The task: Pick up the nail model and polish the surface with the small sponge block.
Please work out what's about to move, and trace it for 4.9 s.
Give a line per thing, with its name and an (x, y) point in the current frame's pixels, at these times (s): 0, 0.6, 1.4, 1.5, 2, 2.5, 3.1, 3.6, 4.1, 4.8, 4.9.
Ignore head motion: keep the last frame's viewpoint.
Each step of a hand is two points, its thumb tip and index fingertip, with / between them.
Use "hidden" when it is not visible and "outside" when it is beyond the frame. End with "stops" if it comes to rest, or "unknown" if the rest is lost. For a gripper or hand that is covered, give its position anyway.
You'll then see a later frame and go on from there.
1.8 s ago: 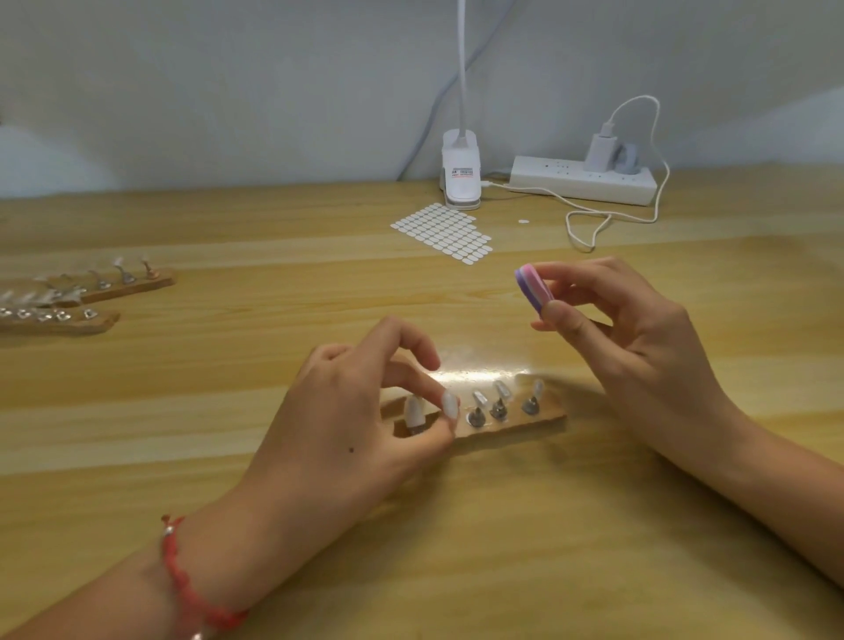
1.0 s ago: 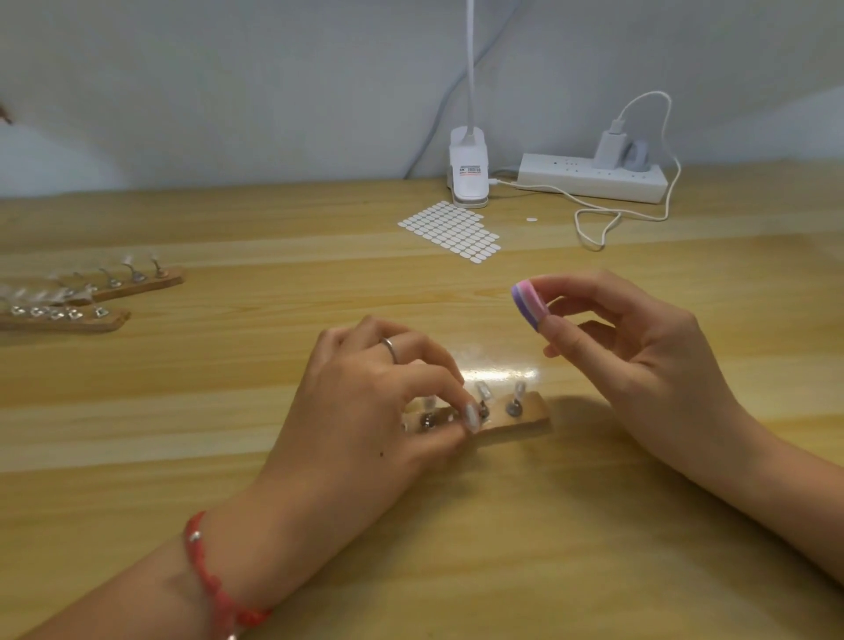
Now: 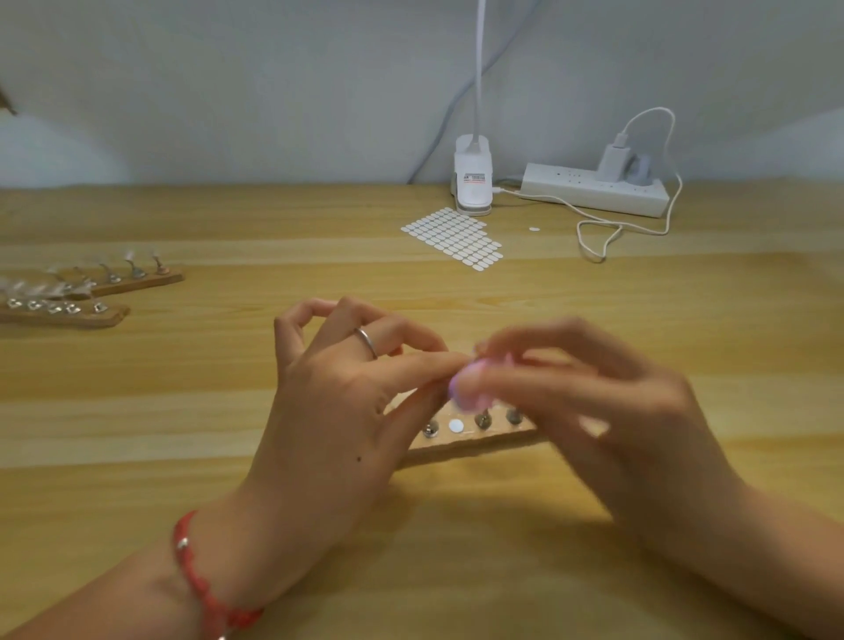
pink and purple sponge buffer block: (476, 383) (465, 394) (467, 393) (483, 359) (473, 382) (505, 353) (481, 388) (510, 339) (512, 359) (477, 402) (511, 347)
left hand: (464, 365)/(485, 353) (461, 360)/(487, 347) (459, 371)/(481, 357) (460, 366)/(480, 361) (463, 364)/(479, 360) (474, 362)/(498, 385) (471, 368)/(497, 384) (468, 368)/(495, 390) (466, 366)/(500, 384) (480, 371)/(494, 392) (474, 373)/(496, 397)
right hand: (518, 363)/(475, 354) (510, 371)/(471, 350) (512, 363)/(464, 363) (504, 362)/(466, 359) (506, 365)/(466, 355) (537, 356)/(496, 339) (524, 358)/(476, 359) (528, 352)/(488, 343) (539, 356)/(501, 348) (502, 380)/(469, 373) (524, 361)/(489, 356)

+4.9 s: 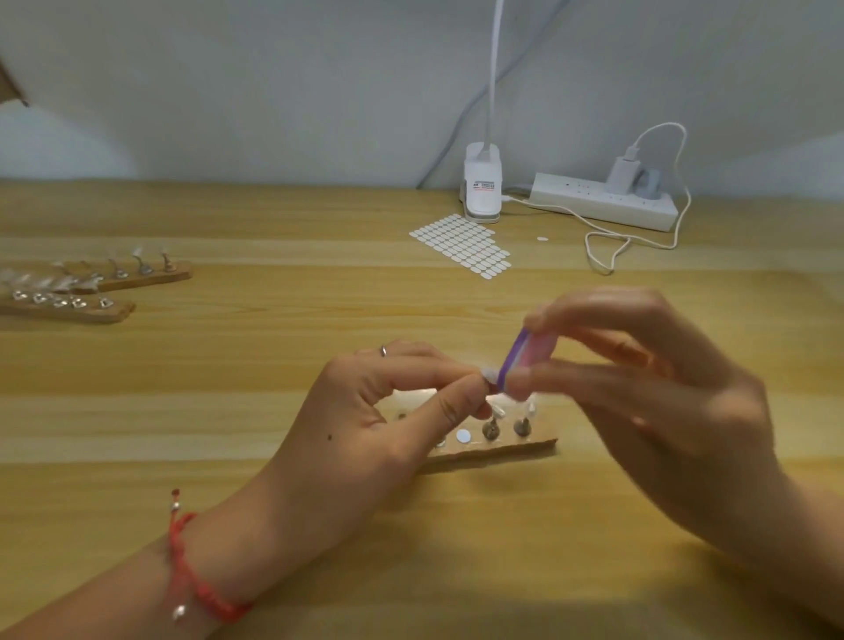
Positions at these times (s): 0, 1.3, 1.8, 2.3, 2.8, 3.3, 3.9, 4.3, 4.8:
pink and purple sponge buffer block: (525, 360) (520, 380) (500, 401) (499, 398) (524, 355) (522, 364) (498, 391) (527, 350) (506, 373)
nail model on metal peg: (488, 376) (488, 380) (481, 372) (489, 366) (488, 365) (486, 368) (481, 366) (474, 364) (478, 376)
left hand: (488, 386)/(508, 411) (491, 388)/(515, 398) (494, 401)/(494, 380) (484, 395)/(508, 369) (493, 396)/(504, 365) (482, 393)/(503, 369) (489, 392)/(499, 370) (468, 366)/(494, 369) (471, 371)/(491, 385)
right hand: (537, 375)/(502, 369) (533, 384)/(497, 377) (540, 382)/(490, 383) (515, 388)/(475, 386) (535, 363)/(496, 361) (542, 367)/(498, 367) (530, 381)/(486, 381) (537, 359)/(524, 344) (526, 379)/(497, 367)

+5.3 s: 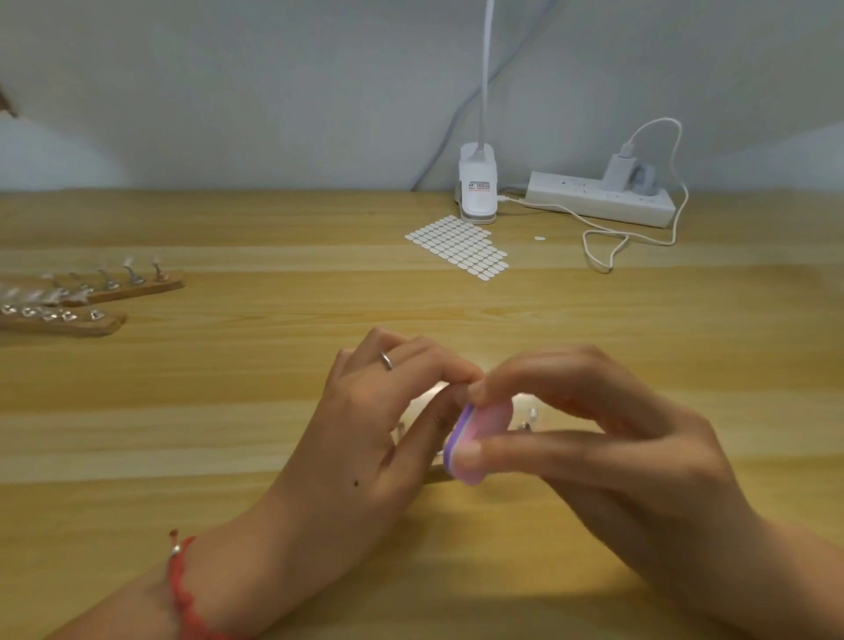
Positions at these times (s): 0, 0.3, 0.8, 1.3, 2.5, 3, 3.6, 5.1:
pink and purple sponge buffer block: (476, 437) (487, 408) (513, 367) (477, 409) (540, 343) (538, 342) (530, 363) (511, 363)
nail model on metal peg: (477, 382) (477, 381) (477, 380) hidden (474, 417) (468, 430) stops
nail model on metal peg: (495, 433) (495, 433) (495, 433) (495, 433) (495, 433) (495, 433) (521, 423) (481, 363)
wooden nail stand base: (439, 468) (439, 468) (439, 468) (439, 468) (439, 468) (439, 468) (524, 444) (469, 451)
left hand: (468, 381)/(494, 397) (466, 380)/(490, 394) (469, 377)/(486, 381) (471, 388)/(482, 385) (492, 431)/(475, 375) (504, 449)/(490, 372) (510, 438)/(530, 385) (488, 371)/(420, 340)
right hand: (518, 400)/(475, 409) (531, 386)/(480, 397) (527, 378)/(509, 335) (516, 391)/(479, 366) (558, 357)/(537, 314) (552, 357)/(529, 314) (528, 382)/(508, 349) (516, 383)/(501, 330)

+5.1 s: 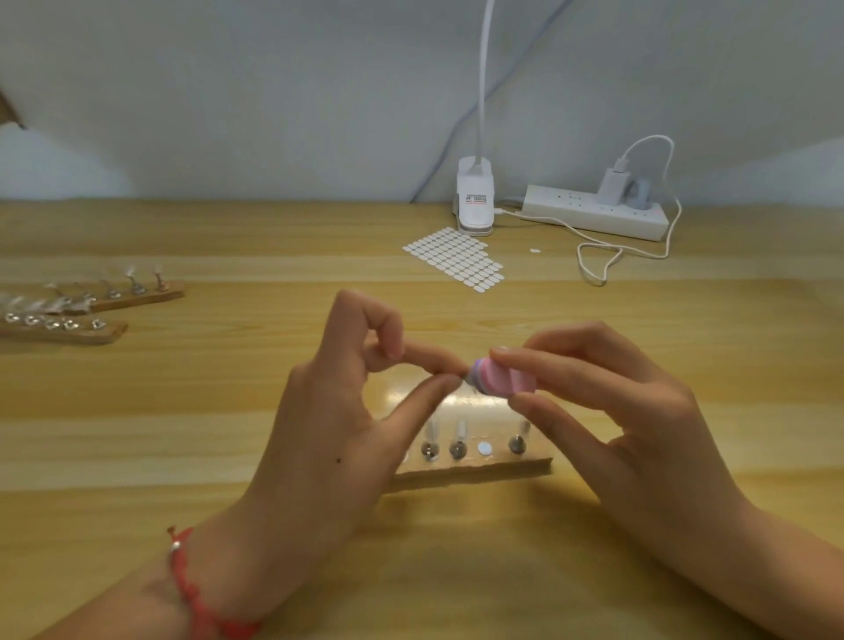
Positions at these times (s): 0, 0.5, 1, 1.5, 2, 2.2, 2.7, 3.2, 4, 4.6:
pink and purple sponge buffer block: (501, 376) (486, 380) (474, 395) (510, 358) (520, 369) (495, 399) (499, 388) (523, 353) (473, 430) (515, 364)
nail model on metal peg: (468, 377) (451, 383) (469, 390) (489, 397) (479, 377) (478, 381) (484, 383) (489, 385) (484, 384) (481, 383)
left hand: (479, 384)/(412, 353) (480, 386)/(409, 357) (484, 390)/(432, 368) (482, 389)/(438, 373) (469, 389)/(398, 348) (475, 392)/(406, 350) (477, 397)/(399, 354) (488, 392)/(403, 355) (472, 389)/(407, 359) (472, 384)/(404, 350)
right hand: (505, 396)/(491, 344) (510, 398)/(490, 348) (508, 398)/(478, 356) (522, 369)/(506, 329) (543, 365)/(536, 320) (537, 381)/(501, 353) (528, 380)/(491, 359) (530, 367)/(507, 340) (510, 395)/(468, 401) (529, 371)/(495, 353)

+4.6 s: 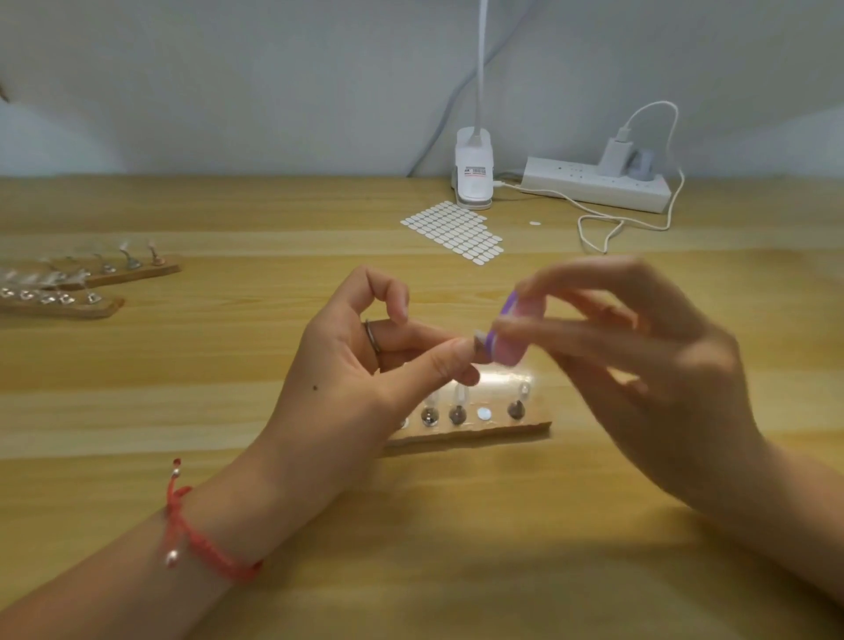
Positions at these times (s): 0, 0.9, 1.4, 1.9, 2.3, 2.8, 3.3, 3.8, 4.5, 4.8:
pink and purple sponge buffer block: (514, 327) (474, 397) (484, 393) (564, 377) (621, 366) (580, 336) hidden hidden hidden (545, 304)
nail model on metal peg: (480, 342) (473, 341) (475, 343) (485, 342) (445, 316) (452, 323) hidden hidden hidden (462, 327)
left hand: (471, 346)/(403, 314) (469, 345)/(397, 320) (464, 351)/(399, 328) (490, 354)/(403, 328) (435, 331)/(376, 311) (444, 338)/(386, 315) unknown
right hand: (528, 335)/(494, 316) (514, 364)/(470, 365) (516, 365)/(482, 355) (515, 375)/(480, 411) (612, 306)/(597, 266) (560, 376)/(537, 328) unknown

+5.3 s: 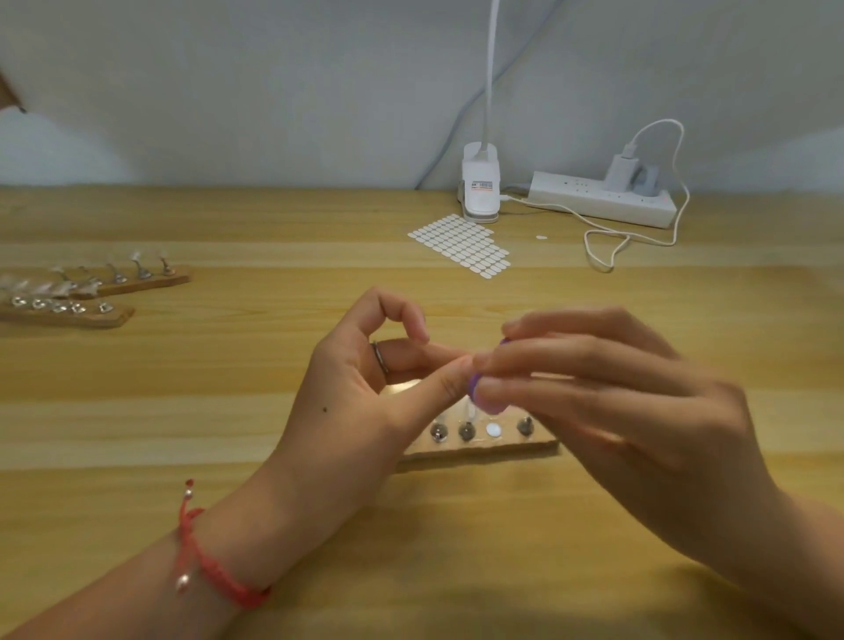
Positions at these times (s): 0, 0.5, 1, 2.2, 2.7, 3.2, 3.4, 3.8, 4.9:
pink and purple sponge buffer block: (488, 385) (517, 348) (523, 349) (542, 343) (514, 373) (493, 401) (512, 378) (526, 348) (495, 386)
nail model on metal peg: (480, 351) (486, 358) (489, 368) (480, 354) (495, 356) (492, 362) (492, 360) (486, 360) (484, 363)
left hand: (485, 368)/(424, 337) (504, 374)/(419, 342) (490, 368)/(415, 355) (490, 374)/(392, 340) (493, 380)/(403, 351) (484, 368)/(410, 356) (495, 367)/(406, 353) (479, 360)/(406, 362) (472, 350)/(410, 373)
right hand: (518, 376)/(497, 351) (520, 368)/(497, 351) (521, 369)/(499, 360) (547, 352)/(551, 315) (521, 380)/(494, 368) (509, 386)/(492, 375) (517, 379)/(497, 370) (524, 369)/(505, 347) (503, 389)/(489, 362)

